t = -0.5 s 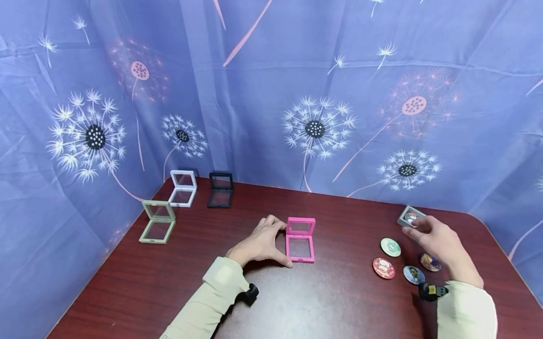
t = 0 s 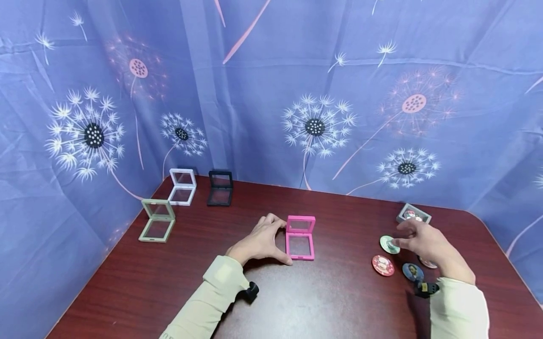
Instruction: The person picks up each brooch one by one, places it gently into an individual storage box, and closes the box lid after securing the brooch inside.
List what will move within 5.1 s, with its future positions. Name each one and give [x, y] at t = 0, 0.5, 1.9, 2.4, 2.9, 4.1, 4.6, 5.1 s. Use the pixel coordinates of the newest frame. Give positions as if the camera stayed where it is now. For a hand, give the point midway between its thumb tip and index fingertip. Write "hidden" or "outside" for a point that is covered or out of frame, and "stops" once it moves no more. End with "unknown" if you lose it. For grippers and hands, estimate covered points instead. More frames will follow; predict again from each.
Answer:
pale green round brooch: [389, 244] [390, 243] [388, 241] [381, 237] [372, 234] [351, 236] [342, 237] [331, 237]
right hand: [397, 235] [392, 243] [391, 243] [384, 240] [375, 236] [352, 236] [344, 238] [334, 238]

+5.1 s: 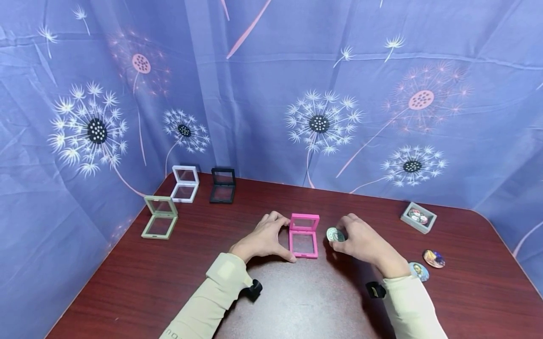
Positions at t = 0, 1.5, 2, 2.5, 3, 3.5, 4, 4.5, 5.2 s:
pale green round brooch: [335, 235] [312, 240] [310, 238] [306, 238] [304, 239] stops
right hand: [338, 237] [315, 242] [312, 243] [310, 242] [307, 242] [305, 242] [305, 242] [304, 243] [308, 236]

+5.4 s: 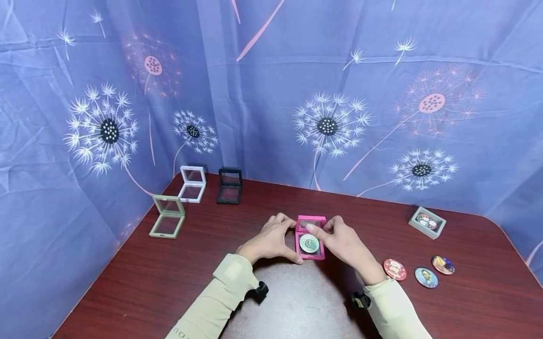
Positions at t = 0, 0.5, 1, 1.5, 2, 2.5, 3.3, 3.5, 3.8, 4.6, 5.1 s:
right hand: [320, 228] [320, 221] [320, 223] [322, 228] [322, 236] [321, 238] stops

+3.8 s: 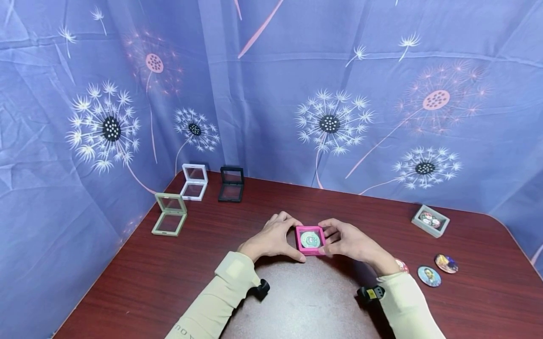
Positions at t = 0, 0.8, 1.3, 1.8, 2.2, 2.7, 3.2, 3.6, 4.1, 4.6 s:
pink display box: [311, 240] [310, 240] [311, 241] [311, 241] [311, 240] [310, 240] [310, 241] [310, 240] [315, 240] [325, 238]
pale green round brooch: [311, 240] [311, 240] [311, 240] [311, 240] [311, 240] [310, 240] [310, 241] [310, 240] [315, 240] [325, 238]
right hand: [322, 238] [322, 238] [322, 239] [322, 239] [321, 240] [319, 240] [318, 241] [319, 241] [324, 240] [334, 238]

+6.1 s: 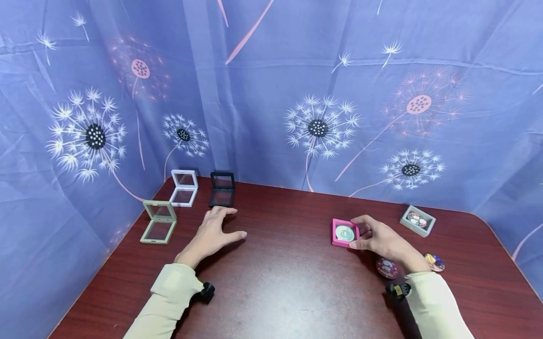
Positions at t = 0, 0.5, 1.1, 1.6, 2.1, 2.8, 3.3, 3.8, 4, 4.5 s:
pink display box: [344, 234] [354, 231] [361, 227] [364, 225] [366, 225] [369, 222] [369, 222] [370, 219] stops
pale green round brooch: [344, 234] [354, 231] [361, 227] [364, 226] [366, 225] [369, 223] [369, 222] [370, 219] stops
left hand: [244, 222] [229, 219] [216, 219] [204, 223] [175, 226] [140, 213] [146, 208] [151, 211] stops
right hand: [353, 233] [363, 230] [369, 227] [373, 225] [374, 224] [377, 223] [377, 222] [378, 220] stops

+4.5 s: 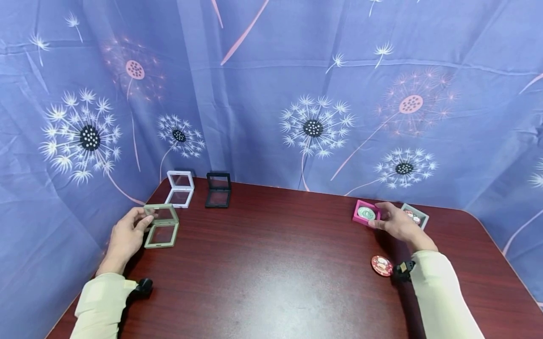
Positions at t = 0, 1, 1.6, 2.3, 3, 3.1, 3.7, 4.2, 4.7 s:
olive green display box: [161, 226] [167, 226] [172, 226] [185, 225] [205, 226] [208, 226] [226, 225] [242, 226] [255, 226]
left hand: [152, 214] [160, 215] [165, 216] [179, 216] [198, 215] [201, 215] [220, 215] [235, 215] [249, 216]
right hand: [375, 214] [382, 213] [386, 218] [385, 229] [380, 239] [380, 241] [382, 248] [383, 255] [379, 261]

